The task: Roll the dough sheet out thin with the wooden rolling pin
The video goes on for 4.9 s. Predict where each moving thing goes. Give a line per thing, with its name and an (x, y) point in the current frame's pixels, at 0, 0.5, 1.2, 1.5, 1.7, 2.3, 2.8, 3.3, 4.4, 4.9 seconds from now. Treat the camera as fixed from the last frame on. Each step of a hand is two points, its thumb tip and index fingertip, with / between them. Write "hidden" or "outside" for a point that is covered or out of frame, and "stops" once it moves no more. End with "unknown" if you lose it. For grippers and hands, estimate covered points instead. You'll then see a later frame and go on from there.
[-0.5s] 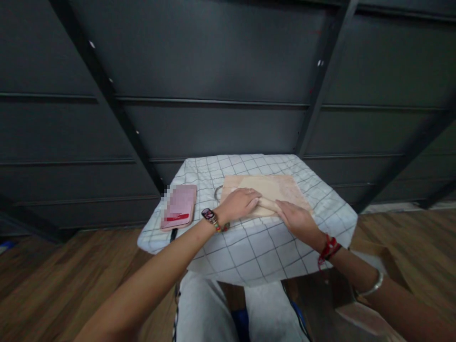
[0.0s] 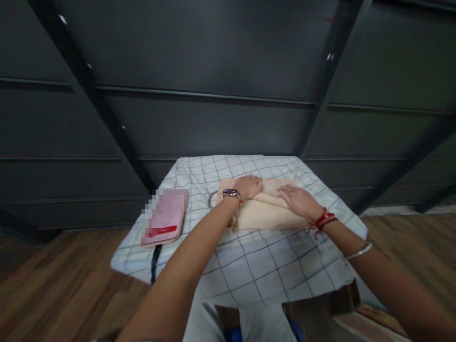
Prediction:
wooden rolling pin: (269, 199) (269, 200) (262, 216) (269, 214) (257, 220) (270, 217) (273, 214) (272, 214) (273, 208) (268, 201)
left hand: (264, 187)/(261, 183) (264, 192)/(262, 186) (257, 202)/(261, 201) (261, 200)/(258, 202) (256, 201)/(261, 194) (265, 202)/(262, 203) (271, 197)/(270, 198) (271, 205)/(273, 195) (273, 205)/(270, 197) (261, 185)/(258, 177)
right hand: (281, 196)/(278, 195) (281, 199)/(277, 198) (281, 239)/(273, 222) (283, 239)/(279, 224) (280, 250)/(271, 229) (284, 239)/(289, 234) (290, 227)/(300, 227) (290, 217)/(291, 210) (281, 219)/(279, 208) (274, 191)/(272, 186)

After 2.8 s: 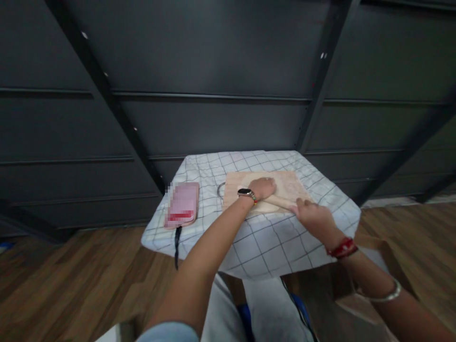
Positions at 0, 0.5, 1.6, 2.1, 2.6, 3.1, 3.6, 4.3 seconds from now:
wooden rolling pin: (275, 200) (273, 201) (274, 195) (270, 190) (268, 183) (266, 206) (260, 184) (260, 186)
left hand: (272, 185)/(272, 187) (273, 192)/(274, 184) (274, 192)/(271, 186) (263, 176)/(259, 169) (265, 171)/(260, 171) (270, 211)/(266, 195) (252, 170)/(247, 172) (258, 188)/(255, 182)
right hand: (290, 210)/(299, 210) (290, 202)/(291, 197) (282, 204)/(280, 195) (275, 181)/(273, 178) (274, 171)/(274, 173) (279, 211)/(275, 199) (265, 174)/(266, 175) (264, 190)/(265, 187)

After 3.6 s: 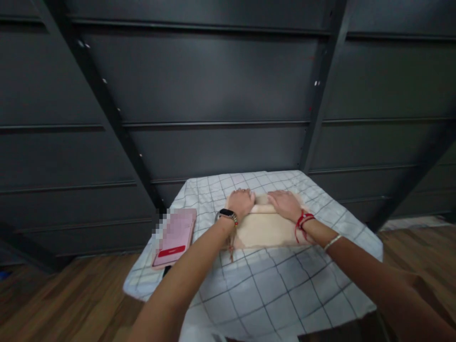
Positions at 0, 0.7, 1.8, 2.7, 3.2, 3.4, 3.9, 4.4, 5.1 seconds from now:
wooden rolling pin: (264, 209) (263, 212) (253, 201) (254, 195) (251, 199) (254, 207) (256, 203) (257, 202) (259, 196)
left hand: (254, 194)/(249, 196) (261, 214)/(258, 207) (244, 194)/(244, 192) unknown
right hand: (268, 198)/(269, 198) (267, 216)/(269, 213) (256, 192)/(253, 186) (251, 185)/(247, 179) (252, 198)/(247, 189) (265, 210)/(257, 197) (264, 197)/(263, 200) (264, 196)/(260, 198) (262, 193)/(258, 191)

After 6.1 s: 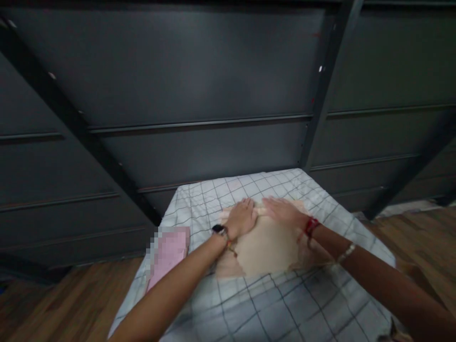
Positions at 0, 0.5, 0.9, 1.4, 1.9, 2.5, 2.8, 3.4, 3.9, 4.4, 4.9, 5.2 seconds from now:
wooden rolling pin: (261, 211) (262, 216) (262, 222) (271, 211) (275, 207) (280, 203) (274, 215) (275, 209) (267, 217) (258, 219) (261, 220) (262, 220)

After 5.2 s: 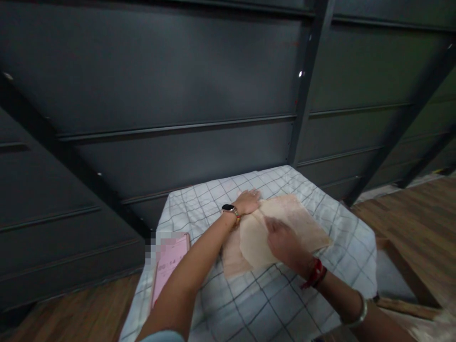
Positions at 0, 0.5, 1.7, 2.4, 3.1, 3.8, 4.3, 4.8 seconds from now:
wooden rolling pin: (261, 218) (239, 228) (290, 212) (259, 222) (260, 232) (262, 242) (259, 251) (256, 255)
left hand: (259, 203)/(261, 196) (232, 212)/(234, 202) (264, 255)/(261, 234) (248, 219)/(243, 208) (244, 223)/(244, 212) (247, 230)/(247, 218) (248, 234)/(249, 221) (244, 241)/(243, 223)
right hand: (273, 235)/(265, 220) (236, 261)/(230, 258) (301, 224)/(294, 212) (271, 221)/(261, 218) (276, 231)/(266, 224) (281, 248)/(270, 235) (283, 260)/(272, 246) (286, 274)/(265, 260)

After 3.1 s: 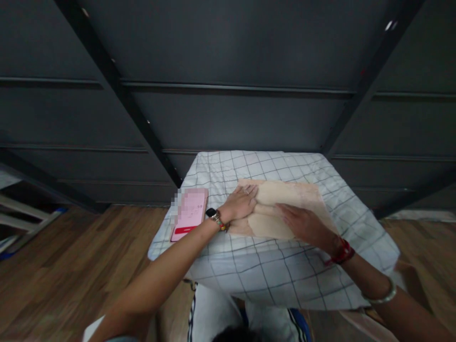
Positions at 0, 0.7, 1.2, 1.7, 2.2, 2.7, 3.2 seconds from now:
wooden rolling pin: (268, 209) (268, 217) (263, 224) (259, 226) (272, 219) (274, 214) (279, 214)
left hand: (256, 196)/(258, 187) (257, 203)/(259, 193) (257, 207)/(260, 196) (251, 211)/(255, 196) (263, 205)/(264, 189) (273, 193)/(272, 180) (279, 197)/(289, 183)
right hand: (285, 212)/(276, 203) (285, 228)/(277, 214) (283, 239)/(276, 224) (282, 251)/(266, 232) (299, 247)/(278, 225) (271, 254)/(262, 230) (295, 244)/(288, 218)

